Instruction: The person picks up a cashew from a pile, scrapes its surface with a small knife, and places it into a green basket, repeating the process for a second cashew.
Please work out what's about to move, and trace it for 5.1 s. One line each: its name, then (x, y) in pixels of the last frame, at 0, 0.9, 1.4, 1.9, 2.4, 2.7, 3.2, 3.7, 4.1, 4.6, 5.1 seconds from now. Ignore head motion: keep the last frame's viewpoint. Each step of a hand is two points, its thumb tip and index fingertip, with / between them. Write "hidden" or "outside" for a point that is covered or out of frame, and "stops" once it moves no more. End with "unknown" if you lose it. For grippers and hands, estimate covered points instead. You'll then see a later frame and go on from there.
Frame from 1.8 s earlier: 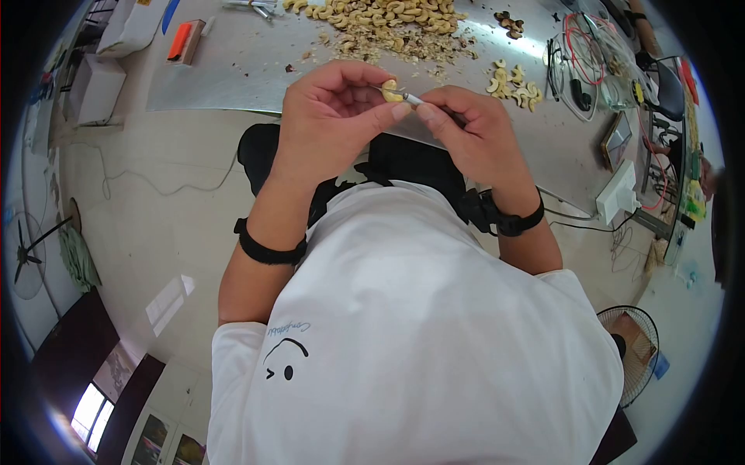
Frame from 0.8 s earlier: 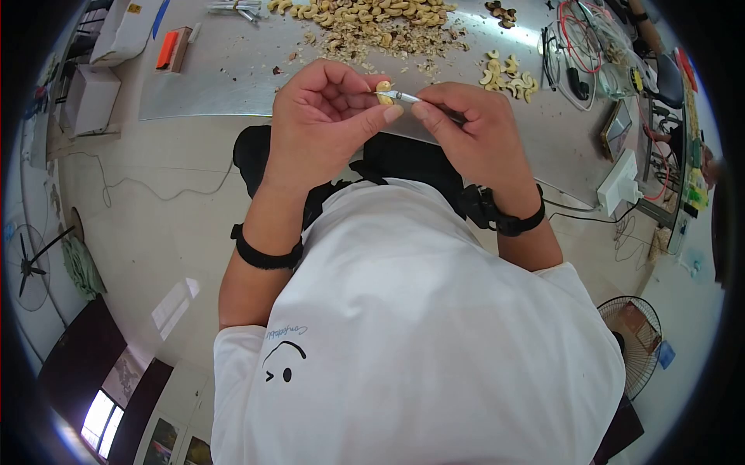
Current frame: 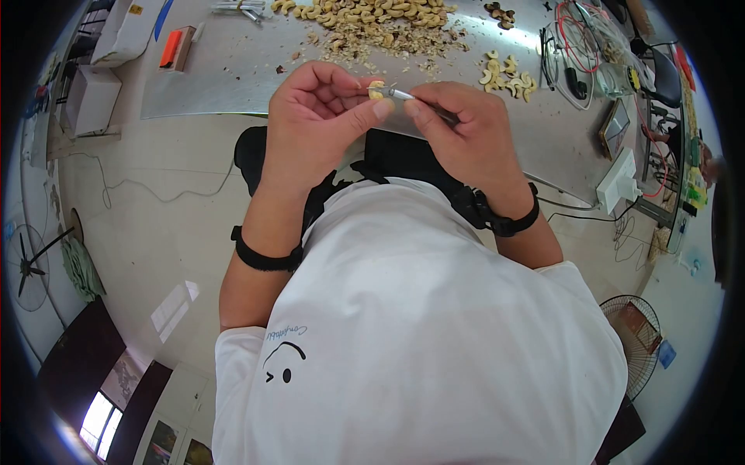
small silver craft knife: (404, 95) (409, 86) (417, 81) (402, 82) (400, 83) (392, 103) (397, 97) (396, 104) (394, 110) (390, 109) (390, 103)
pale cashew nut: (376, 91) (372, 89) (378, 96) (364, 88) (365, 90) (366, 91) (369, 101) (365, 104) (355, 102) (353, 98) (360, 94)
left hand: (380, 109)/(356, 85) (370, 103)/(363, 79) (391, 116)/(374, 82) (368, 100)/(359, 79) (375, 106)/(362, 83) (375, 104)/(354, 75) (377, 113)/(359, 73) (378, 118)/(365, 85) (364, 119)/(355, 91) (337, 108)/(341, 87) (343, 103)/(343, 87)
right hand: (411, 109)/(415, 101) (412, 99)/(409, 90) (398, 88)/(398, 80) (385, 95)/(386, 83) (387, 94)/(386, 87) (397, 116)/(401, 111) (405, 107)/(410, 105) (405, 116)/(410, 114) (404, 122)/(408, 119) (400, 119)/(404, 121) (398, 115)/(405, 116)

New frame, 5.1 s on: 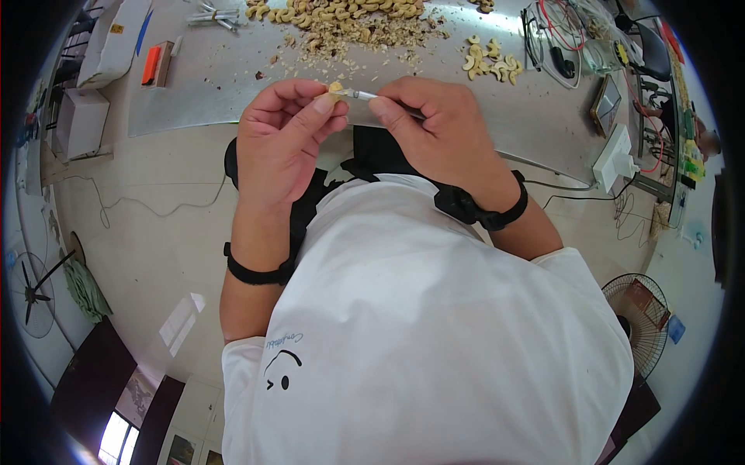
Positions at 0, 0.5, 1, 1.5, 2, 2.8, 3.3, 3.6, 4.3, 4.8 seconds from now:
pale cashew nut: (335, 91) (328, 87) (330, 101) (333, 101) (331, 97) (327, 93) (324, 94) (320, 93) (326, 93) (329, 96)
left hand: (319, 102)/(318, 85) (306, 98)/(310, 83) (328, 108)/(314, 97) (330, 111)/(313, 99) (320, 107)/(308, 94) (327, 104)/(310, 91) (328, 106)/(309, 90) (325, 104)/(307, 90) (334, 108)/(314, 93) (331, 111)/(315, 100)

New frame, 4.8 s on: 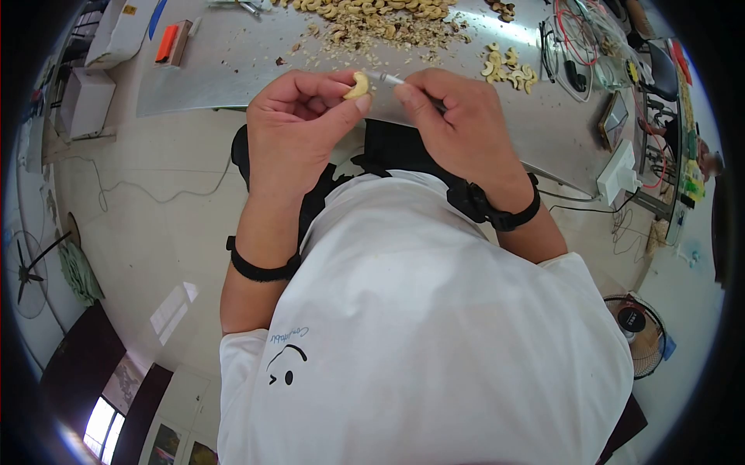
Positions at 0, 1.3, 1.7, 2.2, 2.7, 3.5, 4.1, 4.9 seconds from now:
small silver craft knife: (396, 81) (393, 81) (388, 85) (381, 94) stops
pale cashew nut: (359, 86) (355, 77) (346, 78) (347, 81) stops
left hand: (360, 102)/(345, 89) (335, 86)/(339, 74) (328, 78)/(333, 60) (339, 90)/(333, 66) (350, 95)/(337, 75) (355, 94)/(329, 78) (346, 93)/(336, 74) (350, 94)/(345, 73)
right hand: (403, 93)/(409, 95) (400, 95)/(403, 97) (395, 95)/(397, 99) (391, 104)/(395, 111) (392, 103)/(394, 111) (393, 99)/(396, 103) stops

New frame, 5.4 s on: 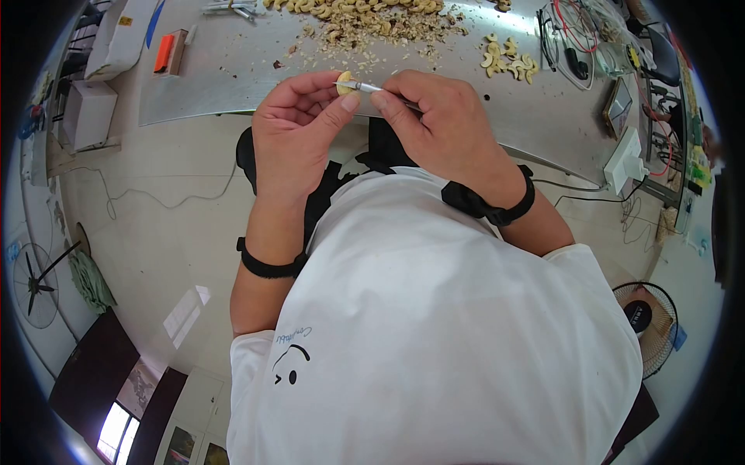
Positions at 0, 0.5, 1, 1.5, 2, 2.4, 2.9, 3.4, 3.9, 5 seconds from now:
small silver craft knife: (370, 88) (371, 90) (385, 75) (396, 63) outside outside outside outside outside (416, 31)
pale cashew nut: (345, 84) (348, 85) (344, 80) (363, 81) outside hidden hidden hidden hidden hidden
left hand: (352, 101)/(337, 76) (346, 102)/(337, 82) (342, 94)/(340, 77) (358, 93)/(353, 76) (331, 63)/(327, 49) (282, 48)/(280, 36) (291, 48)/(290, 39) (291, 49)/(292, 39) (293, 50)/(292, 38) (346, 52)/(338, 28)
right hand: (379, 98)/(391, 99) (381, 99)/(392, 103) (390, 85)/(404, 91) (391, 77)/(394, 72) outside outside outside outside outside (391, 54)/(393, 38)

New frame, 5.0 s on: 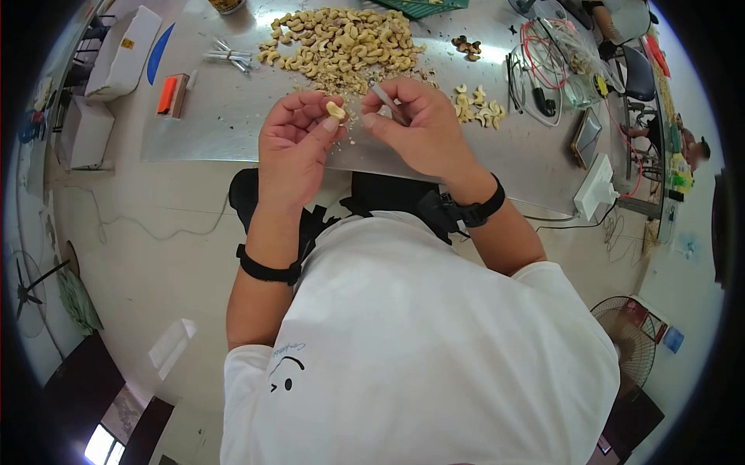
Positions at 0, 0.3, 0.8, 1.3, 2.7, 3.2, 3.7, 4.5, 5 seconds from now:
small silver craft knife: (387, 100) (382, 114) (368, 128) (356, 135) (363, 132) (357, 141) stops
pale cashew nut: (335, 110) (338, 113) (343, 127) (333, 127) (329, 135) (327, 139) (328, 142) stops
left hand: (328, 119)/(322, 98) (332, 125)/(329, 96) (351, 138)/(340, 105) (338, 140)/(331, 119) (336, 147)/(324, 126) (337, 150)/(315, 137) (338, 153)/(319, 142) (336, 158)/(315, 152) (335, 159)/(316, 154)
right hand: (366, 122)/(368, 106) (377, 130)/(381, 114) (376, 140)/(379, 137) (365, 145)/(369, 145) (371, 143)/(372, 138) (367, 152)/(370, 149) stops

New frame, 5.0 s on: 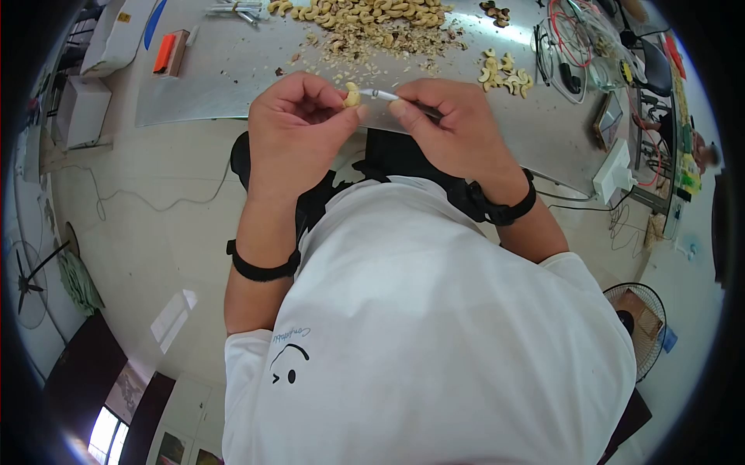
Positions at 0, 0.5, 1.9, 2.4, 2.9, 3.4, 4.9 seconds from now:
small silver craft knife: (387, 96) (391, 92) (389, 105) (392, 105) (388, 111) (390, 97) (410, 85)
pale cashew nut: (352, 94) (351, 93) (352, 99) (349, 105) (350, 105) (347, 108) (355, 108)
right hand: (398, 108)/(401, 105) (400, 103)/(402, 102) (401, 119)/(404, 119) (401, 118)/(407, 117) (398, 124)/(407, 124) (394, 111)/(398, 107) (409, 105)/(412, 100)

